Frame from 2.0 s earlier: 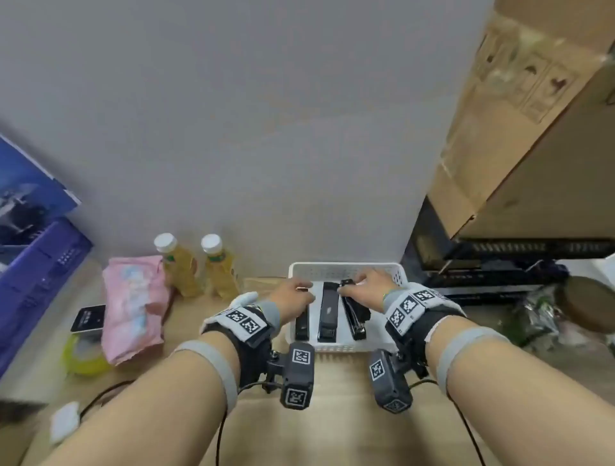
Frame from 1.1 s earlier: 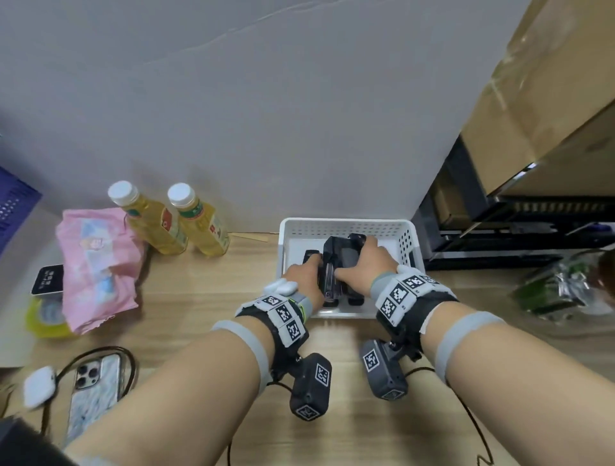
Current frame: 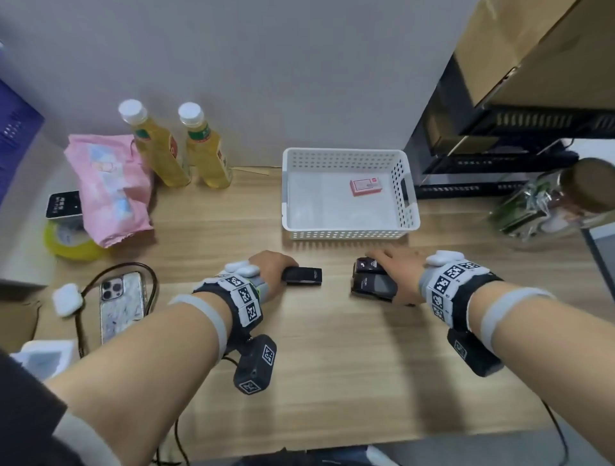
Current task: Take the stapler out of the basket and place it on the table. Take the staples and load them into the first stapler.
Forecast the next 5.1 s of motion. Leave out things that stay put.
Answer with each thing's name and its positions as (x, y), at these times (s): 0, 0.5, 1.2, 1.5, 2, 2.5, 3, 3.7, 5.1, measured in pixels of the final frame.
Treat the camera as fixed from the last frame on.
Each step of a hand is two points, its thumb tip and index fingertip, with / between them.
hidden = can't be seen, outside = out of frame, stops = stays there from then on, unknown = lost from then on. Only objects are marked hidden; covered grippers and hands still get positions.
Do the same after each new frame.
small black stapler: (300, 276) (294, 277) (295, 276) (292, 278) (296, 269) (302, 277) (302, 276) (287, 276) (288, 293)
large black stapler with grey top: (374, 285) (377, 276) (377, 276) (374, 287) (371, 302) (368, 314) (371, 280) (415, 269) (415, 269)
glossy black stapler: (370, 266) (400, 272) stops
red staple box: (365, 186) (363, 188) (328, 207) (297, 312) stops
left hand: (281, 281)/(297, 274) (294, 223)/(283, 238) (283, 288)/(280, 270) (283, 298)/(284, 277) (286, 287)/(292, 267) (279, 304)/(263, 274) (285, 283)/(283, 276) (285, 281)/(283, 279) (287, 336)/(284, 308)
right hand: (395, 304)/(371, 254) (371, 207)/(363, 189) (333, 217)/(326, 200) (299, 323)/(291, 307) (294, 317)/(286, 301) (366, 312)/(354, 286) (376, 302)/(361, 271) (288, 282)/(272, 271) (298, 339)/(299, 313)

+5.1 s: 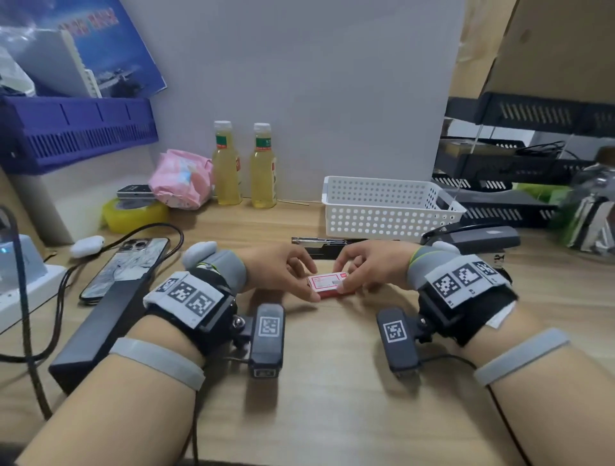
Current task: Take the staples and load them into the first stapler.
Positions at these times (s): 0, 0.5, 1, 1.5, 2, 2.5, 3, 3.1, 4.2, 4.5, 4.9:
red staple box: (329, 283) (337, 274) (362, 271) stops
bunch of silver staple strips: hidden hidden (319, 271) (321, 273) (315, 274) (319, 253) (305, 236) (302, 231) (280, 232) (285, 227) (284, 227)
left hand: (319, 298)/(316, 275) (327, 282)/(325, 263) (316, 284)/(311, 267) (319, 276)/(323, 265) (317, 279)/(314, 274) (316, 260)/(314, 254) (306, 241)/(303, 233) (303, 238)/(298, 229) (278, 230)/(276, 229) (281, 228)/(282, 224) (280, 226)/(280, 224)
right hand: (334, 295)/(336, 279) (351, 272)/(347, 259) (378, 266)/(359, 257) (377, 264)/(363, 257) (364, 247)/(358, 244) (333, 254)/(328, 250) (315, 236)/(318, 232) (314, 233)/(319, 226) (290, 235)/(290, 235) (289, 227)/(285, 223) (304, 228)/(306, 222)

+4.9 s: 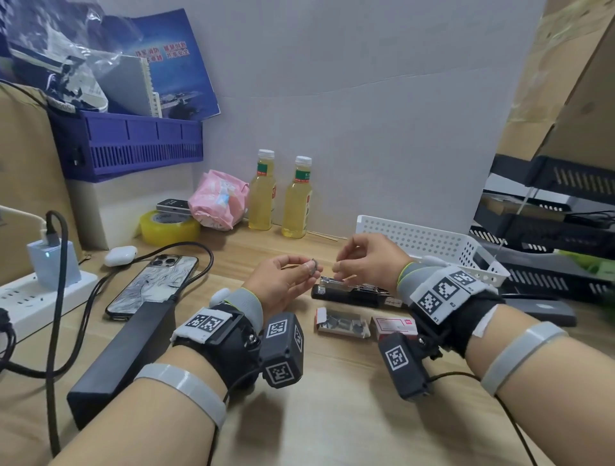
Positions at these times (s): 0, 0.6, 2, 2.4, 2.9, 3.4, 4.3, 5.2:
left hand: (313, 264)/(313, 262) (312, 268)/(310, 266) (317, 265)/(319, 253) (316, 263)/(314, 260) (314, 256)/(313, 259) (310, 271)/(313, 265) (315, 261)/(318, 270) (321, 267)/(325, 271)
right hand: (337, 270)/(340, 263) (331, 282)/(335, 278) (314, 267)/(321, 269) (316, 266)/(318, 267) (327, 259)/(334, 256) (339, 284)/(339, 279) (329, 253)/(334, 274) (334, 273)/(336, 272)

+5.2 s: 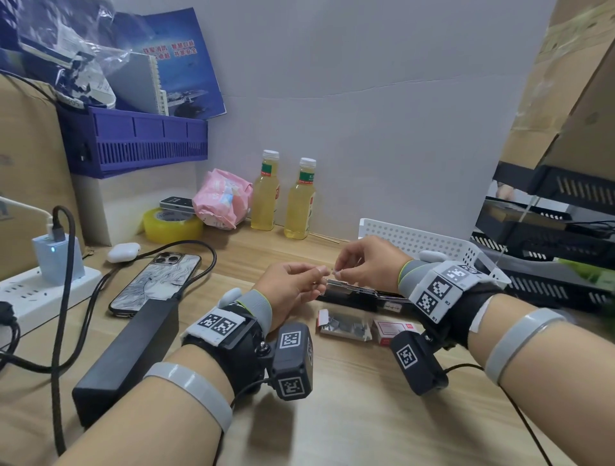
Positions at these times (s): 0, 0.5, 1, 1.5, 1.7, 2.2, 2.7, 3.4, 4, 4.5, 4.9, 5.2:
small black stapler: (348, 296) (348, 296) (348, 296) (348, 296) (348, 296) (348, 296) (348, 296) (348, 296) (346, 295) (350, 295) (339, 292) (335, 294)
bunch of silver staple strips: (328, 271) (322, 278) (320, 276) (327, 274) (330, 270) (356, 285) (354, 288) (353, 289) (338, 287) hidden hidden hidden
left hand: (324, 269)/(328, 274) (316, 278)/(324, 274) (321, 275)/(324, 272) (324, 269)/(318, 269) (330, 267)/(325, 270) (324, 280)/(326, 270) (324, 284)/(332, 277) (322, 284)/(331, 278) (313, 283)/(314, 282) (314, 283)/(316, 282) (319, 257)/(316, 275) (319, 273)/(315, 271)
right hand: (336, 275)/(339, 274) (346, 288)/(350, 284) (344, 265)/(347, 279) (334, 270)/(333, 267) (328, 276)/(332, 273) (362, 287)/(362, 284) (359, 290)/(361, 286) (359, 290)/(358, 288) (402, 286)/(409, 290) (380, 259)/(393, 259) (334, 289)/(331, 275) (339, 310)/(341, 294)

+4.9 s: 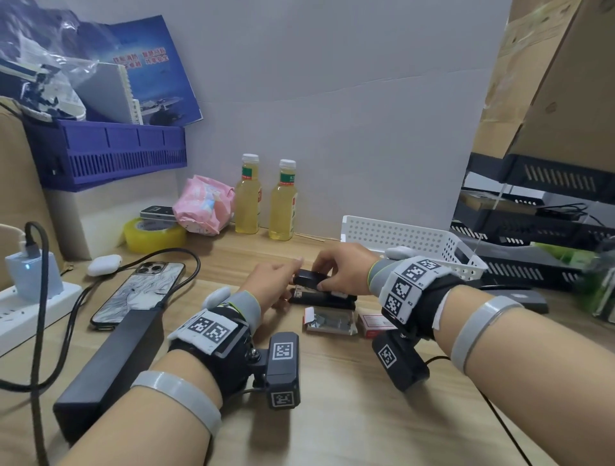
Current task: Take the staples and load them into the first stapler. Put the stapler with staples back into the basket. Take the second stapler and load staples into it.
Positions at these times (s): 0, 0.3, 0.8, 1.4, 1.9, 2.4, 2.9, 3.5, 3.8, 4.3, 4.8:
small black stapler: (322, 289) (319, 291) (329, 257) (381, 223) (358, 244) (361, 236) stops
large black stapler with grey top: (517, 301) (517, 301) (517, 301) (517, 301) (517, 301) (517, 301) (499, 320) (436, 303) (431, 307) (415, 306) (415, 306)
inner tray of staple box: (330, 321) (330, 321) (330, 321) (330, 321) (330, 321) (332, 317) (415, 375) (415, 375) (415, 375) (415, 375) (404, 379)
left hand: (302, 256)/(301, 274) (303, 272)/(300, 270) (315, 235)/(315, 250) (351, 240)/(355, 230) (355, 244)/(349, 242) (360, 336)/(377, 298) (441, 370)/(453, 341) (432, 309)/(425, 292) (380, 261)/(374, 250) (362, 310)/(346, 323) (406, 380)/(407, 363)
right hand: (319, 286)/(315, 272) (325, 306)/(326, 291) (337, 272)/(339, 264) (370, 218)/(378, 227) (354, 236)/(365, 240) (402, 260)/(406, 253) (502, 312)/(486, 294) (442, 328)/(441, 322) (433, 325)/(439, 319) (432, 312)/(437, 304) (424, 373)/(414, 359)

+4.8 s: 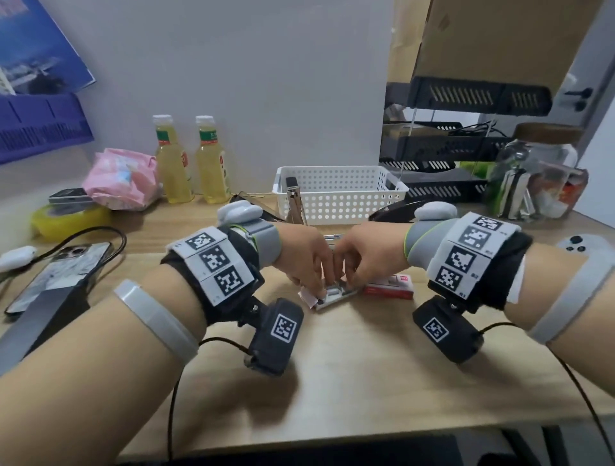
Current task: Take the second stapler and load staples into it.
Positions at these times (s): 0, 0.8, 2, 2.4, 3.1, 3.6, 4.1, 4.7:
bunch of silver staple strips: (333, 290) (341, 279) (308, 252) (317, 245) (303, 255) (317, 252) (313, 248) (323, 247)
left hand: (330, 296)/(332, 283) (337, 285)/(333, 284) (325, 229)/(330, 236) (324, 241)/(330, 242) (323, 245)/(330, 243) (319, 247)/(333, 246) (322, 230)/(330, 245) (320, 244)/(333, 246)
right hand: (347, 288)/(339, 279) (346, 278)/(348, 280) (326, 237)/(329, 232) (329, 239)/(331, 235) (347, 222)/(351, 218) (354, 237)/(355, 233) (355, 238)/(356, 236) (361, 223)/(355, 240)

